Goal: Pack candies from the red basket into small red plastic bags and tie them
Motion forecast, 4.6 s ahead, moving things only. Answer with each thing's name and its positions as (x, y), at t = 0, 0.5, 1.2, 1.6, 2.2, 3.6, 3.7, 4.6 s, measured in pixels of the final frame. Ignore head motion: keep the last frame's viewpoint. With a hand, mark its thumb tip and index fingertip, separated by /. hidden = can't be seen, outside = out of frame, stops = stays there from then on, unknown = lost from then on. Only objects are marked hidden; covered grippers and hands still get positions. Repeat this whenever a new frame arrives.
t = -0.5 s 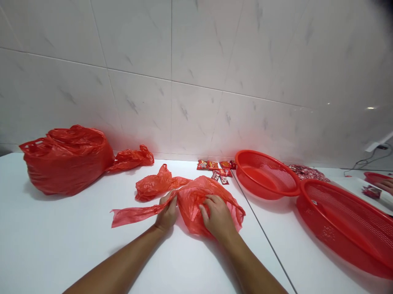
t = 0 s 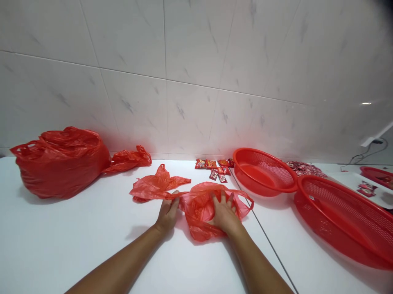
small red plastic bag: (206, 211) (205, 211) (215, 219) (215, 221) (219, 222) (215, 218) (216, 218) (197, 215)
large red mesh basket: (346, 219) (346, 219) (346, 219) (346, 219) (346, 219) hidden hidden (225, 164)
left hand: (180, 195)/(181, 204) (180, 188)/(177, 193) (195, 208)/(191, 203) (197, 209)/(194, 206) (191, 200)/(192, 200) (179, 188)/(178, 190) (179, 189)/(177, 190) (162, 180)/(160, 183)
right hand: (204, 227)/(213, 193) (205, 207)/(205, 194) (202, 206)/(199, 196) (205, 201)/(204, 206) (203, 201)/(204, 207) unknown

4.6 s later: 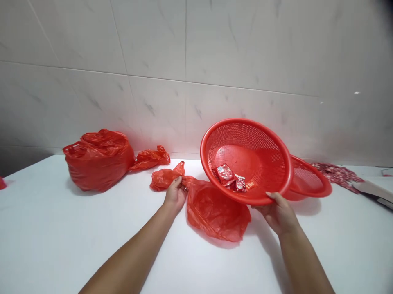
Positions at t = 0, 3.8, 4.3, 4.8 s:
small red plastic bag: (217, 212) (223, 197) stops
large red mesh basket: (246, 162) hidden outside outside
bunch of red wrapped candies: (232, 179) (222, 194) stops
left hand: (182, 176)/(180, 179) (197, 182)/(197, 174) stops

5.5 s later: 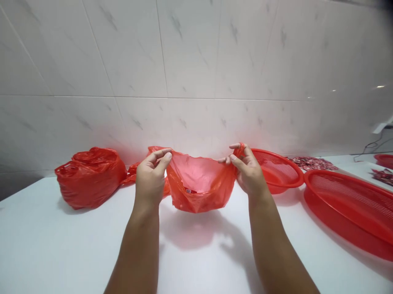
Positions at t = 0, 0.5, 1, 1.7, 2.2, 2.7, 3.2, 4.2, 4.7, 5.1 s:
small red plastic bag: (200, 186) (220, 195) (221, 194) (217, 197) (219, 197) (221, 197) (221, 202) (218, 219) (215, 209) (217, 206)
bunch of red wrapped candies: (194, 193) hidden hidden hidden hidden (219, 207) (217, 209) hidden hidden hidden
left hand: (172, 152)/(171, 150) (191, 175)/(187, 160) (187, 171)/(184, 174) (181, 191)/(182, 177) unknown
right hand: (231, 156)/(232, 149) (244, 157)/(241, 148) (245, 161)/(241, 154) (249, 163)/(242, 160) (253, 160)/(244, 164) (252, 161)/(240, 166) (237, 173)/(231, 153) (201, 192)/(207, 199) (214, 163)/(206, 181) (215, 177)/(219, 187)

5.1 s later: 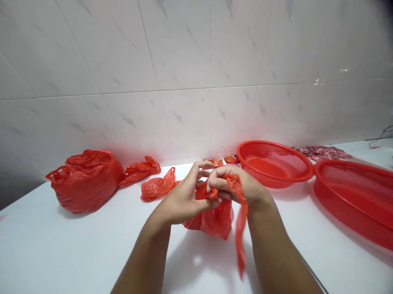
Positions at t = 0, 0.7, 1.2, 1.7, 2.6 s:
small red plastic bag: (212, 214) (208, 218) (205, 217) (205, 205) (204, 209)
left hand: (218, 203)/(216, 170) (209, 179)/(216, 175) (179, 195)/(175, 199) (180, 193)/(175, 199) (209, 185)/(205, 161)
right hand: (208, 182)/(215, 191) (210, 176)/(213, 182) (224, 193)/(229, 198) (232, 186)/(239, 193) (217, 173)/(215, 195)

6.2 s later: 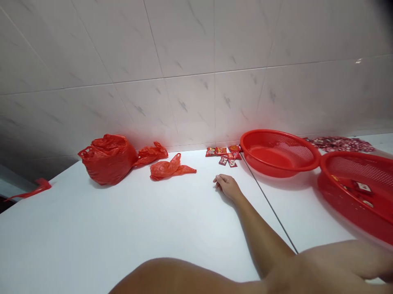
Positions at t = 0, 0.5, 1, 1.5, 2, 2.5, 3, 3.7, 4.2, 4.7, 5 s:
small red plastic bag: (168, 169) (164, 169) (196, 180) (189, 177) (185, 178) (197, 183) (199, 193) (198, 197) (199, 212) (208, 209) (201, 217)
right hand: (216, 177)/(214, 183) (215, 176)/(213, 182) (214, 188)/(210, 185) (220, 183)/(217, 171) (213, 182)/(212, 178) (224, 182)/(223, 184) (222, 190)/(228, 181) (230, 196)/(227, 199) (240, 205)/(241, 204) (222, 217)/(218, 216) (227, 234)/(215, 218)

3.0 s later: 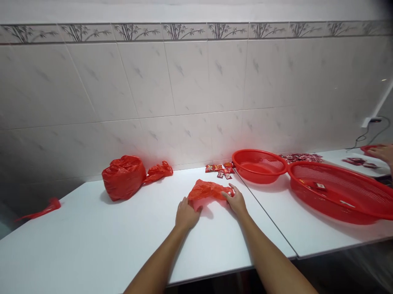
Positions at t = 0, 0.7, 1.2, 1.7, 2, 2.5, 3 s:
small red plastic bag: (208, 193) (209, 191) (216, 181) (215, 202) (211, 208) (209, 205) (207, 201)
left hand: (201, 207)/(195, 198) (215, 200)/(216, 195) unknown
right hand: (224, 191)/(227, 186) (230, 190)/(229, 196) (236, 186)/(237, 186) (226, 213)/(223, 211) (231, 224)/(221, 215) (224, 222)/(213, 201) (215, 201)/(212, 196)

